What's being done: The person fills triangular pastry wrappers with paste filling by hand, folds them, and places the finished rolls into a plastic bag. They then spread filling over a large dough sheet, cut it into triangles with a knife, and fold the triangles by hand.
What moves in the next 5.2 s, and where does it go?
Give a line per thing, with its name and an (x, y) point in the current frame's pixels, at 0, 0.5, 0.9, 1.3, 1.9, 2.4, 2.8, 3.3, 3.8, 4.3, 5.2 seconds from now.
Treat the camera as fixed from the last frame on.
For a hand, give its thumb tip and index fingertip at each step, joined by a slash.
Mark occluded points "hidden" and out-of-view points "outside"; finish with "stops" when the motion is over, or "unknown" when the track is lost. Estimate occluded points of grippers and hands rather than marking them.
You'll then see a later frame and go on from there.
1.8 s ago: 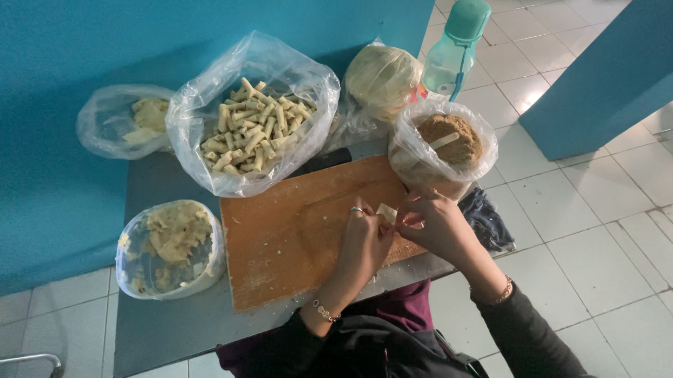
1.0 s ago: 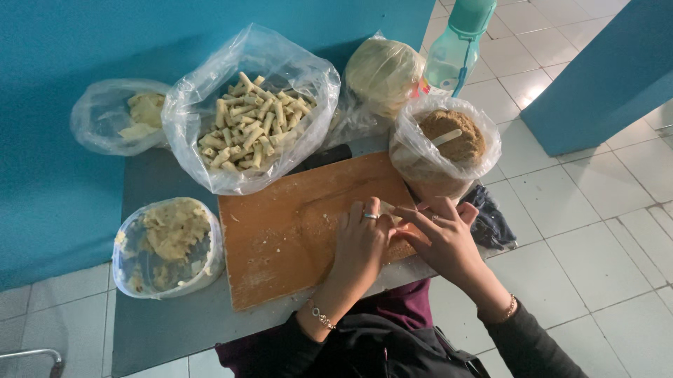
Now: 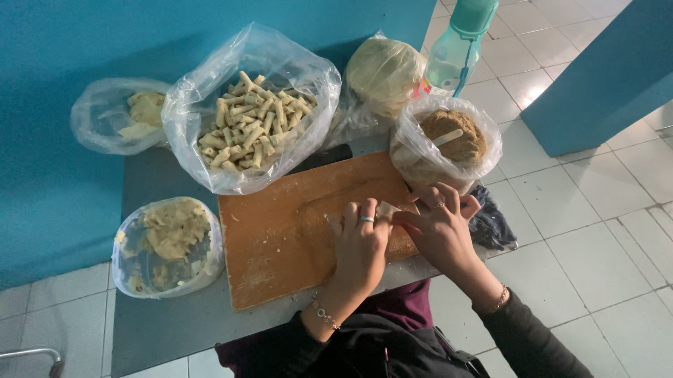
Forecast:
small pastry roll: (385, 212) (382, 211) (386, 202) (383, 197) (318, 118) hidden hidden hidden hidden hidden hidden
left hand: (389, 225)/(387, 210) (380, 226)/(381, 206) (374, 218)/(372, 195) (367, 222)/(368, 188) (365, 281)/(366, 266) (257, 198)/(263, 165) (251, 175)/(271, 167) (269, 205)/(276, 190) (260, 315)/(277, 306) (212, 325)/(188, 297) (207, 317)/(185, 291)
right hand: (403, 227)/(395, 218) (400, 222)/(384, 204) (400, 219)/(384, 199) (399, 217)/(382, 202) (331, 133)/(340, 123) (294, 69)/outside (295, 34)/(286, 24) (303, 75)/(289, 35) (388, 157)/(369, 120) (491, 192)/(504, 175) (482, 194)/(500, 172)

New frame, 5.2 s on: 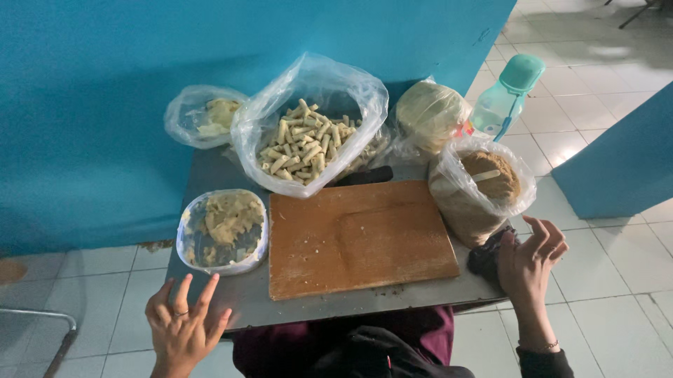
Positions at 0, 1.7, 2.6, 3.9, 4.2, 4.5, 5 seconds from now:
plastic bag of round pastry wrappers: (432, 117) (432, 117) (432, 117) (425, 122) (437, 112) (419, 122) (418, 111)
right hand: (507, 238)/(527, 219) (530, 252)/(552, 237) (492, 233)/(513, 216) (404, 76)/(408, 66) (395, 140)/(401, 90) (429, 106)/(415, 81) (417, 123)/(404, 104)

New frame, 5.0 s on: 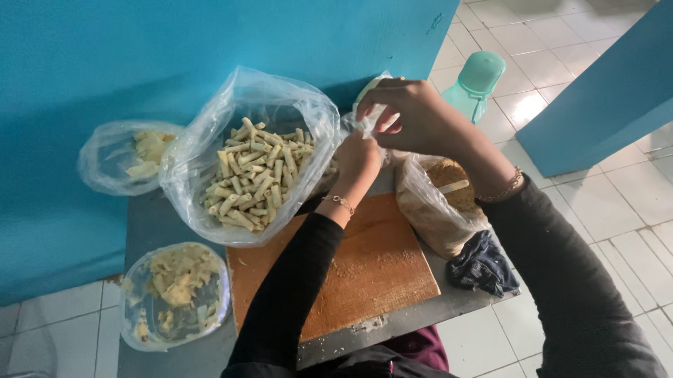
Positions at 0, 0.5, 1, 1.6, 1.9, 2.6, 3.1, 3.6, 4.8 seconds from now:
stack of round wrinkled pastry sheets: hidden hidden hidden hidden hidden hidden hidden (381, 148) (219, 237)
left hand: (383, 142)/(381, 136) (393, 129)/(394, 114) (394, 130)/(395, 107) (390, 128)/(393, 97) (394, 128)/(388, 99) (365, 93)/(368, 97) (368, 138)/(385, 113) (350, 161)/(350, 158) (186, 280)/(175, 259)
right hand: (376, 132)/(359, 114) (390, 129)/(381, 117) (395, 129)/(386, 111) (402, 127)/(396, 110) (403, 128)/(395, 112) (384, 107)/(384, 75) (406, 80)/(404, 53) (400, 81)/(395, 74) (363, 161)/(366, 159)

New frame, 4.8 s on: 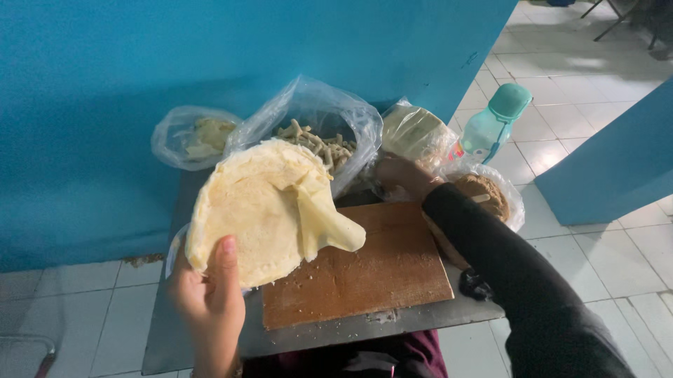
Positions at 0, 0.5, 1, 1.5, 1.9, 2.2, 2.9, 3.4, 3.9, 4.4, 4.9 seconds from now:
stack of round wrinkled pastry sheets: (259, 213) (298, 240) (303, 270) (321, 283) (324, 250) (326, 259) (336, 283) (336, 283) hidden hidden hidden
smooth round pastry sheets: (329, 220) (343, 221) (370, 263) (436, 255) (466, 246) (445, 248) (327, 260) stops
left hand: (227, 245)/(219, 227) (273, 273)/(266, 257) (283, 286)/(280, 278) (282, 279)/(284, 261) (330, 289)/(328, 271) (354, 304)/(337, 268) (304, 252)/(296, 251) (298, 242)/(291, 241) (344, 266)/(336, 231) (367, 287)/(345, 240) (368, 319)/(355, 257)
right hand: (386, 178)/(389, 177) (351, 239)/(360, 190) (395, 256)/(389, 239) (470, 236)/(459, 217) (501, 231)/(487, 215) (463, 238)/(455, 218) (340, 230)/(342, 222) (346, 228)/(350, 223) (393, 198)/(385, 192) (366, 198)/(370, 182) (378, 200)/(384, 177)

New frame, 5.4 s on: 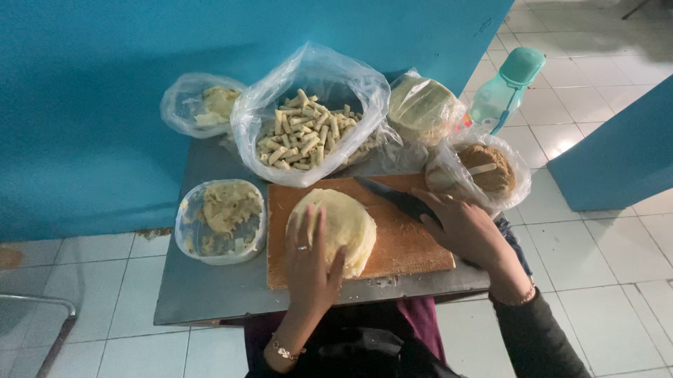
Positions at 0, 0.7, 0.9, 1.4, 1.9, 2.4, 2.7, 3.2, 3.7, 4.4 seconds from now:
stack of round wrinkled pastry sheets: hidden hidden hidden hidden hidden hidden hidden (352, 266) (357, 235) (349, 231)
smooth round pastry sheets: (332, 232) (349, 229) (351, 228) (350, 228) (347, 226) (350, 226) (351, 224) (350, 217) (356, 196) (318, 196)
black-handled kitchen knife: (405, 202) (419, 232) (418, 235) (405, 212) stops
left hand: (357, 256)/(324, 210) (354, 281)/(333, 203) (355, 280)/(339, 203) (357, 271)/(352, 247) (343, 255)/(343, 252) (347, 252)/(342, 246) (349, 240)/(345, 236) (349, 249)/(353, 238) (341, 196)/(341, 188) (296, 192)/(297, 179)
right hand: (423, 218)/(419, 188) (430, 264)/(439, 234) (426, 263)/(436, 233) (412, 237)/(426, 209) (376, 285)/(368, 267) (372, 290)/(363, 270) (372, 286)/(362, 268) (373, 278)/(356, 253) (365, 276)/(350, 255) (371, 272)/(347, 243)

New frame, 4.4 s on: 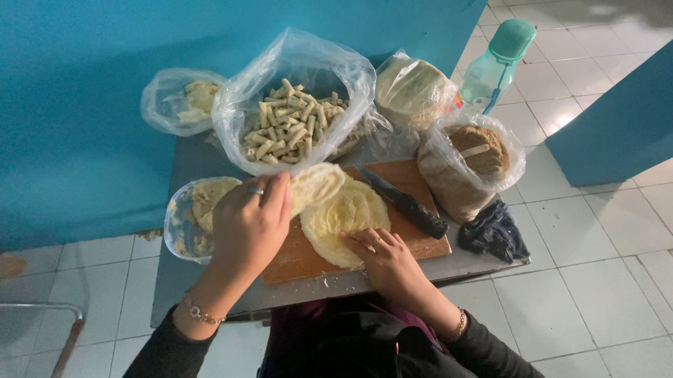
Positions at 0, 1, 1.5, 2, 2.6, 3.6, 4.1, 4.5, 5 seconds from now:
stack of round wrinkled pastry sheets: (345, 222) (349, 214) (360, 209) (366, 214) (364, 211) (388, 214) stops
smooth round pastry sheets: (310, 188) (301, 279) (302, 240) (300, 237) (301, 242) (302, 243) (301, 244) (301, 243) (296, 242)
black-handled kitchen knife: (404, 202) (404, 202) (397, 182) (415, 196) (431, 213) (444, 205) (440, 208) (433, 208) (433, 206)
left hand: (286, 186)/(286, 173) (304, 313)/(307, 300) (314, 271)/(320, 252) (342, 274)/(338, 238) (398, 233)/(388, 208) (331, 223)/(334, 207) (301, 221)/(299, 218) (285, 206)/(279, 191) (398, 233)/(385, 195)
right hand: (369, 261)/(343, 234) (371, 253)/(355, 243) (400, 231)/(383, 216) (420, 228)/(430, 198) (458, 236)/(455, 191) (478, 218)/(459, 201) (473, 221)/(455, 205) (459, 227)/(448, 206) (437, 234)/(447, 200)

